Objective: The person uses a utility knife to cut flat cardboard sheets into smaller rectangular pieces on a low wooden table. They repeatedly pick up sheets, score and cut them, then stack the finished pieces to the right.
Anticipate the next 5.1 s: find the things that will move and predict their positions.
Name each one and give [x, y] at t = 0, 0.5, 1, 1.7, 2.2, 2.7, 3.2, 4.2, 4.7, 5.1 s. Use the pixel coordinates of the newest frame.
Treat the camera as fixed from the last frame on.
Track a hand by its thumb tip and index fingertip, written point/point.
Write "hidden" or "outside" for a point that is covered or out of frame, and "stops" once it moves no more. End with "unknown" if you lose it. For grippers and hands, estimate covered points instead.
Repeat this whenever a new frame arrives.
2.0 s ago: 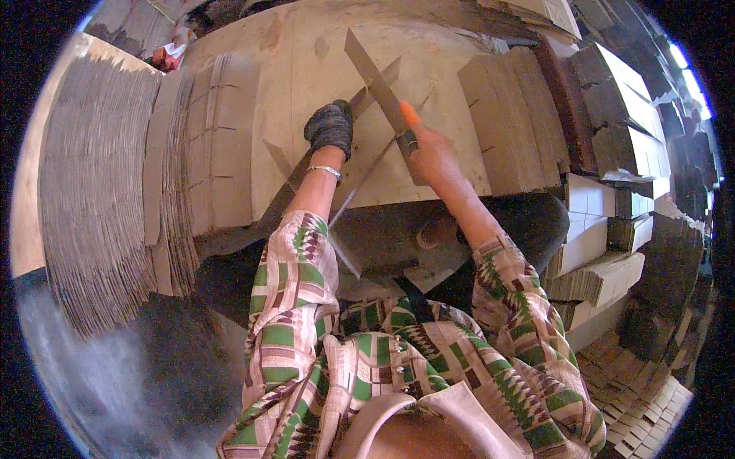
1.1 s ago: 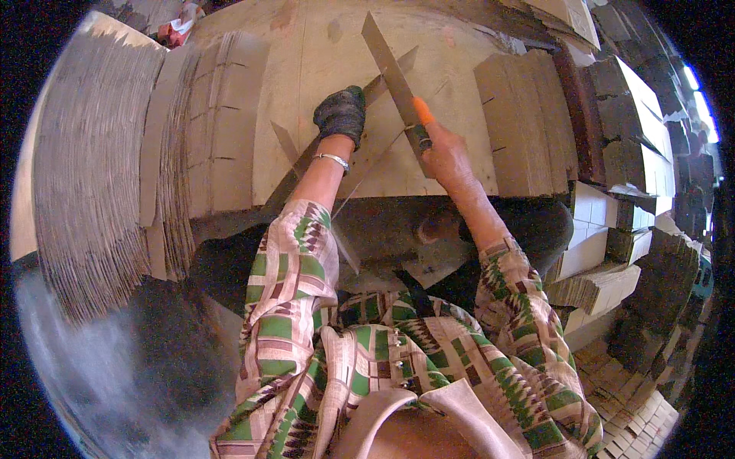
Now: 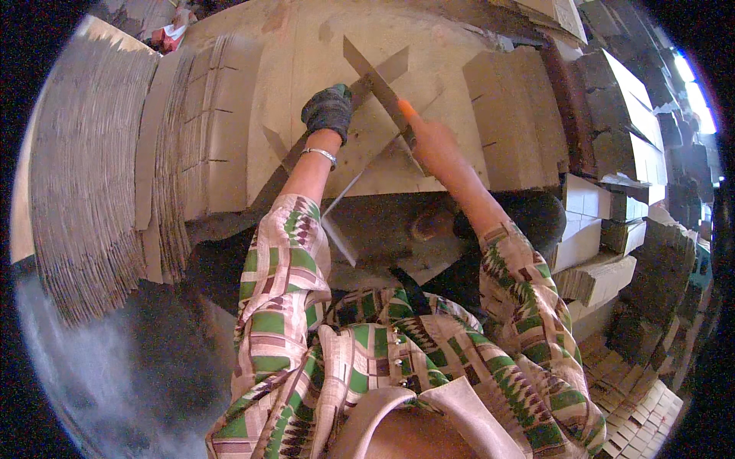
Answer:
interlocked cardboard divider grid: [347, 155] [355, 143] [356, 131] [355, 128] [359, 127] [369, 133] [154, 119] hidden hidden hidden
short slotted cardboard strip: [385, 95] [407, 109] [407, 109] [407, 109] [407, 109] hidden hidden hidden hidden hidden
short slotted cardboard strip: hidden [488, 108] [504, 79] [361, 98] [358, 113] hidden hidden hidden hidden hidden
long slotted cardboard strip: hidden hidden hidden hidden hidden hidden hidden [254, 110] [370, 109] [386, 117]
short slotted cardboard strip: hidden hidden hidden hidden hidden hidden hidden [506, 79] [516, 73] [347, 94]
left hand: [348, 93]/[343, 97] [355, 102]/[336, 85] [358, 160]/[354, 158] [369, 152]/[365, 154] [373, 153]/[365, 148] [382, 158]/[369, 137] [160, 133]/[150, 123] [246, 147]/[240, 144] [330, 149]/[325, 141] [356, 156]/[353, 151]
right hand: [422, 143]/[403, 103] [463, 132]/[475, 97] [507, 126]/[518, 103] [402, 161]/[392, 114] [394, 159]/[380, 124] [372, 132]/[367, 127] [370, 160]/[368, 155] [517, 128]/[523, 110] [511, 131]/[521, 102] [404, 154]/[391, 105]

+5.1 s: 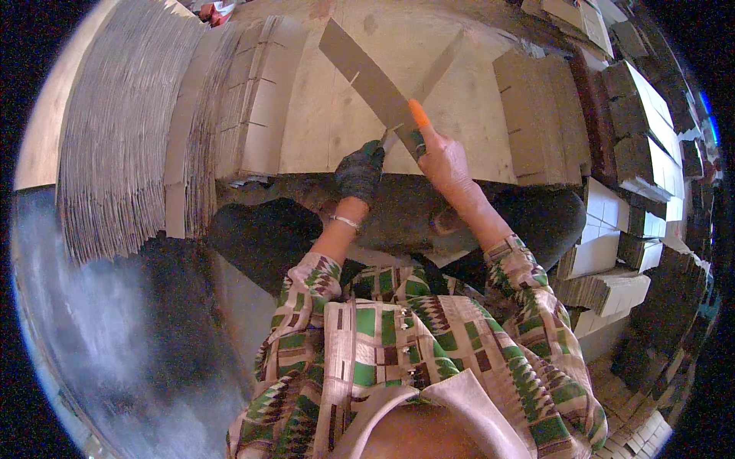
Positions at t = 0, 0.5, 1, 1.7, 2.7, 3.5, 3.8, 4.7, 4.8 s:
long slotted cardboard strip: [411, 109] [422, 121] [418, 116] [418, 116] [426, 127] [399, 101] [393, 95] [424, 105] [404, 127]
short slotted cardboard strip: [373, 88] [371, 111] [363, 104] [342, 121] [395, 200] [348, 160] stops
long slotted cardboard strip: hidden hidden [262, 89] [365, 102] [369, 100] [369, 100] [369, 100] [369, 100] [360, 105]
short slotted cardboard strip: hidden hidden hidden hidden [524, 119] [489, 67] [424, 55] [418, 66] [419, 69]
left hand: [379, 152]/[377, 148] [396, 157]/[391, 151] [261, 142]/[243, 129] [344, 138]/[345, 134] [335, 128]/[326, 123] [410, 123]/[390, 99] [403, 105]/[388, 89] [408, 112]/[400, 108] [395, 90]/[381, 80]
right hand: [427, 151]/[416, 101] [416, 155]/[402, 117] [408, 130]/[395, 94] [395, 156]/[374, 120] [400, 162]/[387, 134] [504, 120]/[514, 85] [453, 116]/[459, 67] [451, 124]/[446, 83] [447, 126]/[444, 86]

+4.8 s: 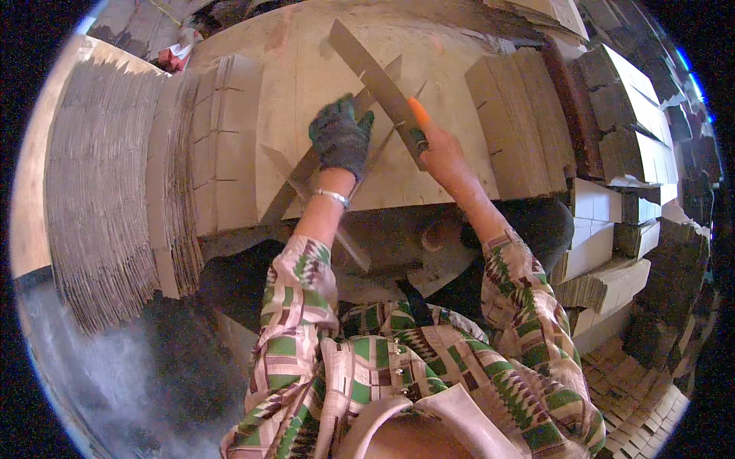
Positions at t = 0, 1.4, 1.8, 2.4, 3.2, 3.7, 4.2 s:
long slotted cardboard strip: [374, 157] [374, 157] [374, 157] [374, 157] [366, 167] stops
long slotted cardboard strip: [315, 156] [326, 121] [328, 125] [339, 128] [318, 139] stops
short slotted cardboard strip: [382, 88] [369, 99] [365, 99] [375, 105] [364, 128] stops
short slotted cardboard strip: hidden hidden hidden [493, 128] [390, 83] [341, 112] [337, 125]
left hand: [362, 113]/[347, 104] [353, 99]/[341, 108] [343, 105]/[338, 113] [360, 109]/[348, 110] [355, 184]/[350, 178] [361, 181]/[359, 182] [357, 178]/[355, 179]
right hand: [420, 142]/[411, 102] [402, 123]/[392, 95] [398, 126]/[391, 97] [396, 123]/[387, 89] [429, 135]/[424, 87] [387, 162]/[366, 117] [366, 149]/[343, 116]

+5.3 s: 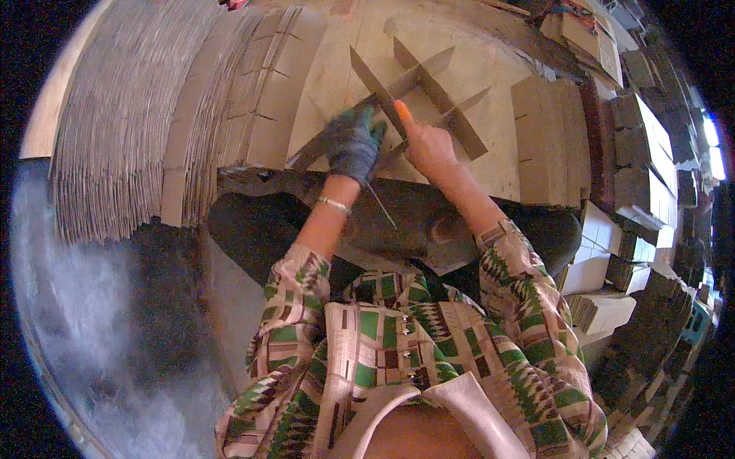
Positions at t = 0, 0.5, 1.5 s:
left hand: [378, 122]/[372, 121] [362, 114]/[349, 115] [192, 85]/[180, 68]
right hand: [413, 141]/[400, 101] [410, 143]/[401, 109] [398, 152]/[396, 143]

